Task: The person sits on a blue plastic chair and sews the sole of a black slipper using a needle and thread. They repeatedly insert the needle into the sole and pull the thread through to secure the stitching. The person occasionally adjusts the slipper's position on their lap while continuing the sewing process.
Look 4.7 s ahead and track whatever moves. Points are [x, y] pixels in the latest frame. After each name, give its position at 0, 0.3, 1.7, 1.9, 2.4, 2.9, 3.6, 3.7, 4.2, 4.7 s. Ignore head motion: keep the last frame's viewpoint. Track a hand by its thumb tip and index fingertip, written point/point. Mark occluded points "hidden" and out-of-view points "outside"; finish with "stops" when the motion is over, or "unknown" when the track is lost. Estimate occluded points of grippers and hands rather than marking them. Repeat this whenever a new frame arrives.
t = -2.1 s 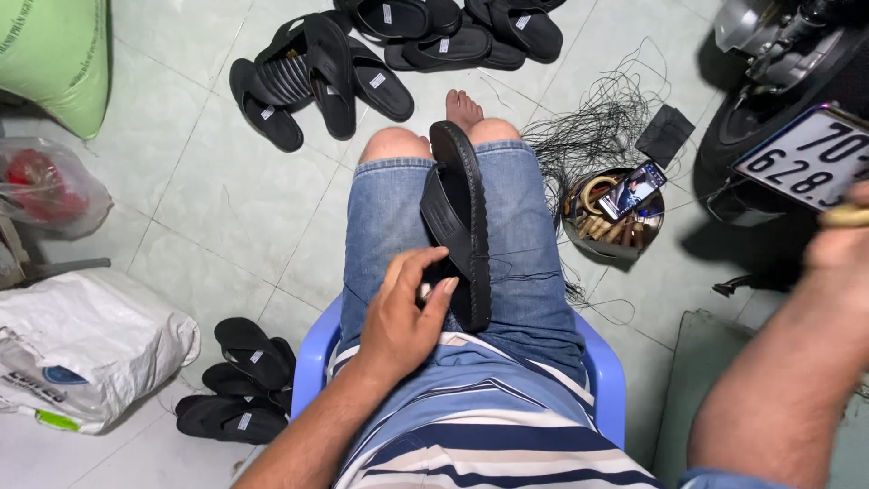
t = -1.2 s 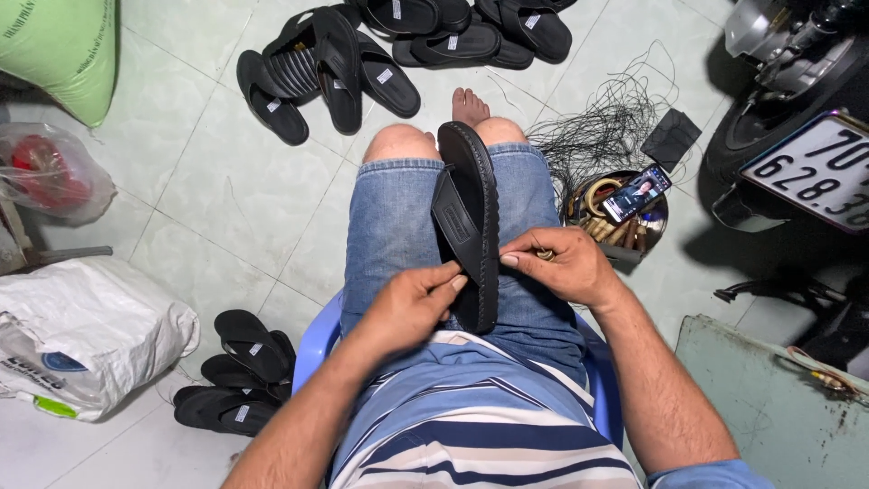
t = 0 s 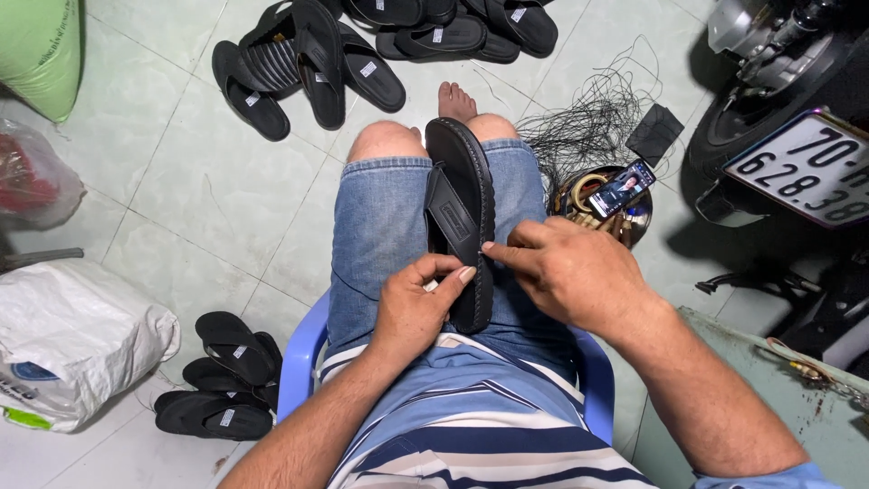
wooden-handled sewing awl: hidden hidden [552, 255] [545, 270] [688, 249] [835, 227] [526, 262] [535, 261] [689, 245] [560, 247]
black sewing thread: hidden hidden [512, 256] [515, 268] [505, 279] [525, 263] [526, 258] [526, 258] [527, 254] [518, 265]
left hand: [467, 271]/[464, 266] [471, 277]/[476, 268] [490, 287]/[484, 242] [499, 275]/[497, 257] [479, 283]/[479, 276] [459, 297]/[460, 283] [457, 322]/[458, 284] [469, 300]/[454, 258] [375, 268]/[398, 270] [466, 284]/[450, 249]
right hand: [519, 268]/[491, 256] [502, 273]/[488, 257] [569, 272]/[531, 243] [546, 294]/[514, 238] [506, 263]/[512, 260] outside/[859, 134] [501, 260]/[497, 254] [503, 261]/[498, 254] [647, 246]/[643, 236] [554, 252]/[538, 222]

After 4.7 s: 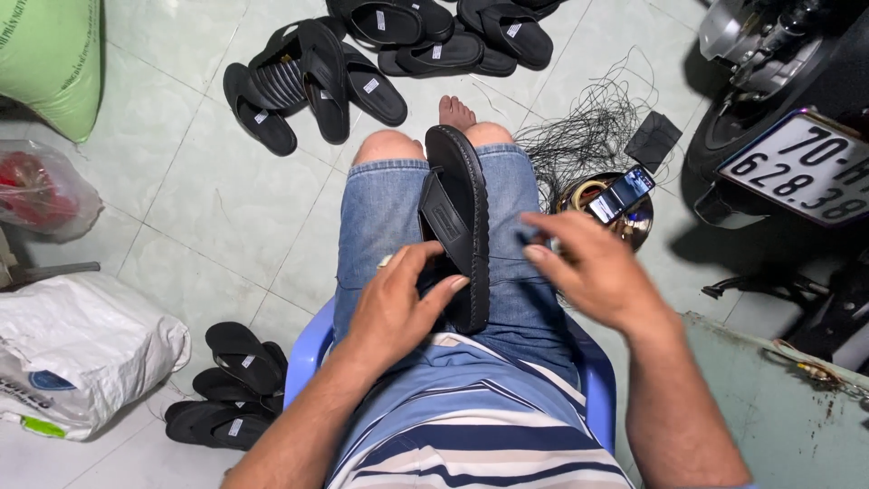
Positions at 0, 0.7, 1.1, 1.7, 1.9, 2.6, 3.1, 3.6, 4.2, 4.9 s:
wooden-handled sewing awl: [546, 243] [489, 248] hidden hidden hidden [495, 245] [515, 253] [536, 261] [749, 199] [533, 237]
black sewing thread: [506, 261] hidden hidden hidden hidden hidden [511, 236] [515, 259] [519, 280] [520, 279]
left hand: [456, 281]/[441, 247] [465, 268]/[452, 266] [487, 275]/[490, 262] [481, 277]/[492, 254] [461, 280]/[472, 262] [441, 254]/[423, 244] [438, 270]/[475, 238] [474, 261]/[479, 252] [455, 286]/[464, 277] [377, 313]/[385, 327]
right hand: [540, 247]/[524, 220] [505, 259]/[483, 247] [520, 260]/[498, 244] [499, 247]/[490, 239] [496, 252]/[485, 241] [499, 256]/[485, 245] [561, 252]/[533, 229] [501, 278]/[490, 240] [762, 160]/[763, 156] [501, 240]/[496, 236]

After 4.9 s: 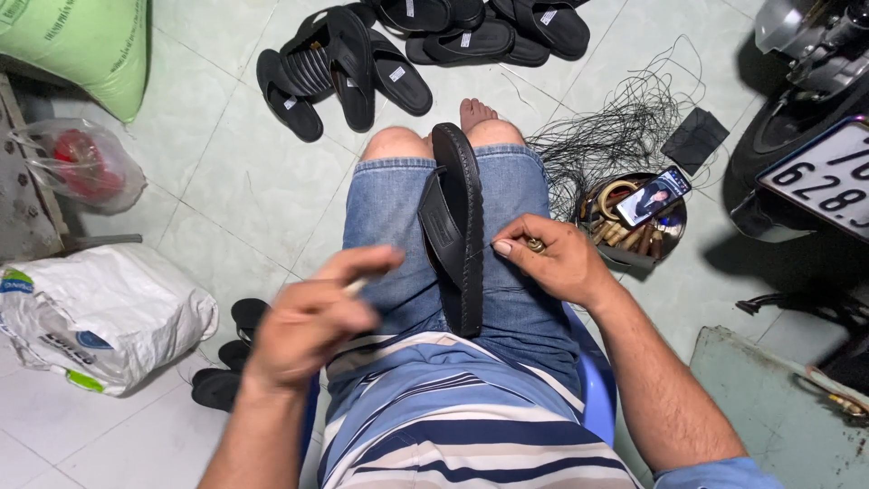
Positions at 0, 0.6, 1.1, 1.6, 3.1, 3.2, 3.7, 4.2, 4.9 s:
wooden-handled sewing awl: [534, 244] [531, 260] [478, 256] hidden hidden hidden hidden hidden [513, 263]
black sewing thread: [505, 289] hidden hidden hidden [515, 249] [509, 256] [516, 254] [521, 254] hidden
left hand: [360, 313]/[366, 327] [429, 294]/[452, 272] [407, 282]/[403, 245] [475, 275]/[471, 273] [449, 275]/[469, 244] [488, 282]/[487, 238] [469, 298]/[473, 284] [435, 298]/[438, 271] [421, 290]/[421, 259]
right hand: [500, 246]/[495, 241] [502, 260]/[489, 250] [498, 271]/[471, 254] [503, 276]/[482, 263] [583, 261]/[542, 237] [570, 263]/[526, 234] [493, 266]/[510, 265] [858, 170]/[834, 136] [480, 263]/[480, 253]

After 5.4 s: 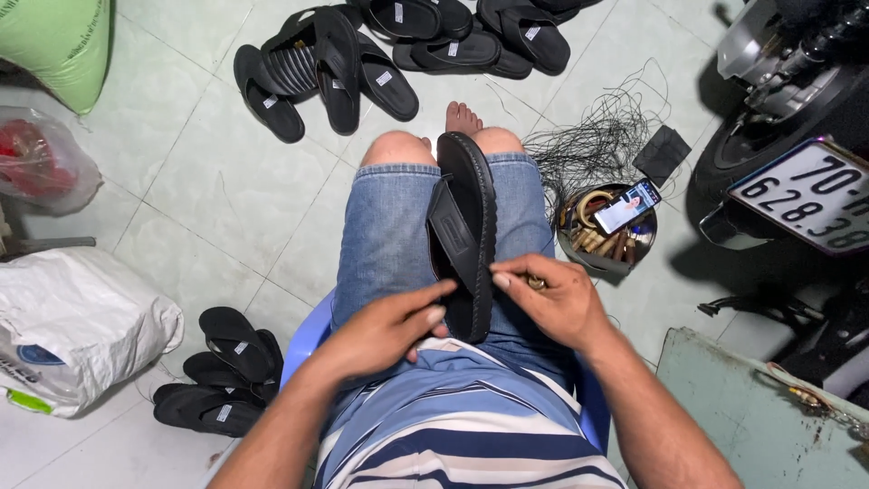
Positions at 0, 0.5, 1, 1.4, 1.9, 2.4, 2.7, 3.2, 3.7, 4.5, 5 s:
black flip-flop slipper: [463, 235] [459, 236] [460, 230] [461, 229] [464, 228] [462, 225] [479, 216] [488, 213] [491, 218] [470, 234] [464, 233]
wooden-handled sewing awl: [534, 281] [544, 300] [499, 256] [494, 254] hidden hidden hidden hidden hidden hidden hidden
left hand: [432, 312]/[451, 293] [436, 291]/[426, 257] [463, 274]/[450, 267] [459, 272]/[452, 265] [487, 293]/[501, 268] [485, 294]/[503, 265] [496, 295]/[521, 256] [502, 298]/[528, 255] [470, 280]/[476, 266] [459, 280]/[469, 269] [469, 274]/[464, 269]
right hand: [499, 282]/[493, 271] [546, 306]/[512, 280] [522, 272]/[494, 254] [515, 264]/[489, 250] [525, 265]/[506, 252] [508, 254]/[503, 248] [528, 246]/[524, 240] [532, 247]/[531, 241] [535, 254]/[531, 243] [515, 262]/[506, 255] [504, 263]/[496, 253]

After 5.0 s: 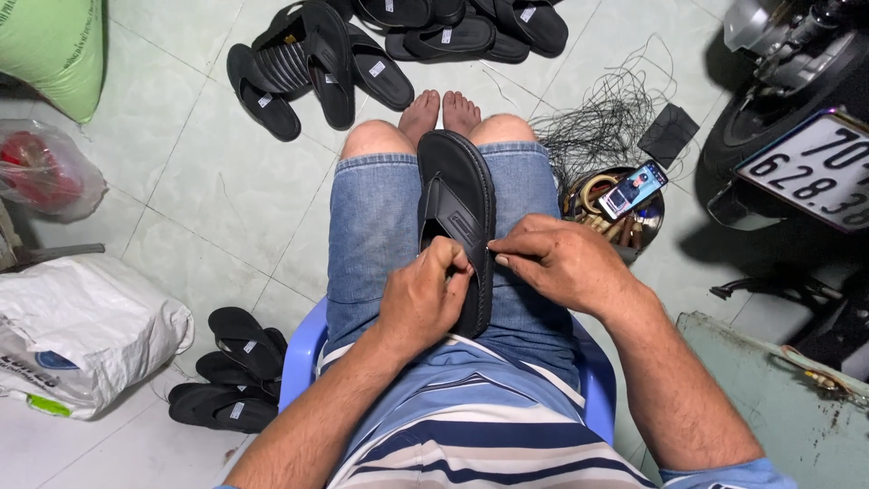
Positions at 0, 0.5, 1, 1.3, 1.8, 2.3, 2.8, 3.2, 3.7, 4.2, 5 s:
black flip-flop slipper: [456, 228] [466, 230] [466, 226] [462, 233] [460, 232] [458, 232] [459, 230] [460, 242] [457, 235] [499, 231] [497, 232]
wooden-handled sewing awl: hidden hidden [545, 258] [581, 249] [531, 260] [532, 250] [534, 252] [533, 264] [514, 294] [563, 316] [562, 313]
black sewing thread: hidden [516, 240] [511, 272] [508, 290] hidden hidden hidden hidden hidden hidden hidden
left hand: [464, 269]/[457, 264] [460, 281]/[470, 234] [482, 268]/[486, 264] [473, 285]/[477, 278] [436, 283]/[439, 267] [400, 272]/[410, 258] [441, 287]/[459, 263] [429, 304]/[456, 280] [429, 314]/[410, 265] [489, 300]/[460, 248] [489, 305]/[459, 250]
right hand: [499, 257]/[490, 248] [580, 254]/[541, 224] [512, 252]/[511, 256] [578, 236]/[564, 238] [532, 252]/[520, 224] [496, 259]/[496, 251] [496, 254]/[495, 248] [498, 261]/[495, 256] [480, 308]/[497, 268] [543, 285]/[524, 258] [543, 285]/[523, 258]

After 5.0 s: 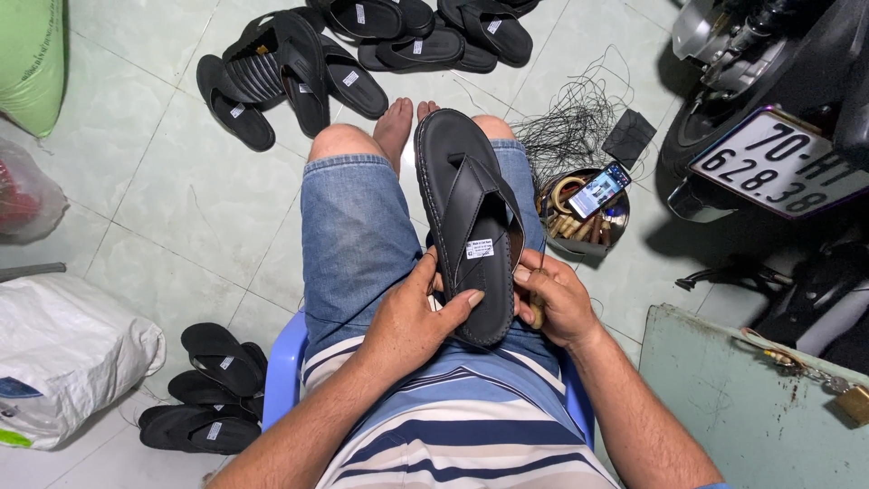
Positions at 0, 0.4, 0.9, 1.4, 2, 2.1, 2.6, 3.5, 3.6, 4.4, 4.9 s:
black flip-flop slipper: [471, 225] [438, 240] [434, 243] [443, 242] [474, 236] [474, 233] [474, 241] [429, 239] [426, 243] [436, 231] [436, 231]
wooden-handled sewing awl: [536, 302] [527, 280] [503, 238] [438, 227] [485, 256] [488, 252] [504, 257] [482, 257] [470, 252] [689, 186] [487, 264]
black sewing thread: hidden hidden [332, 248] [351, 248] [374, 248] [374, 248] [374, 248] [374, 248] [374, 248] [497, 240] hidden
left hand: [467, 295]/[436, 245] [413, 305]/[413, 277] [259, 240]/[252, 234] [454, 277]/[435, 279] [462, 293]/[456, 292] [463, 292]/[457, 289] [456, 294]/[448, 295] [431, 281]/[430, 267] [428, 282]/[430, 270] [216, 208]/[242, 209] [276, 218]/[336, 140]
right hand: [517, 275]/[498, 252] [496, 287]/[492, 263] [478, 248]/[460, 221] [450, 248]/[456, 242] [494, 277]/[492, 280] [497, 273]/[496, 277] [478, 263]/[470, 258] [450, 265]/[445, 238] [446, 259]/[442, 241] [689, 119]/[673, 97] [444, 255]/[448, 240]

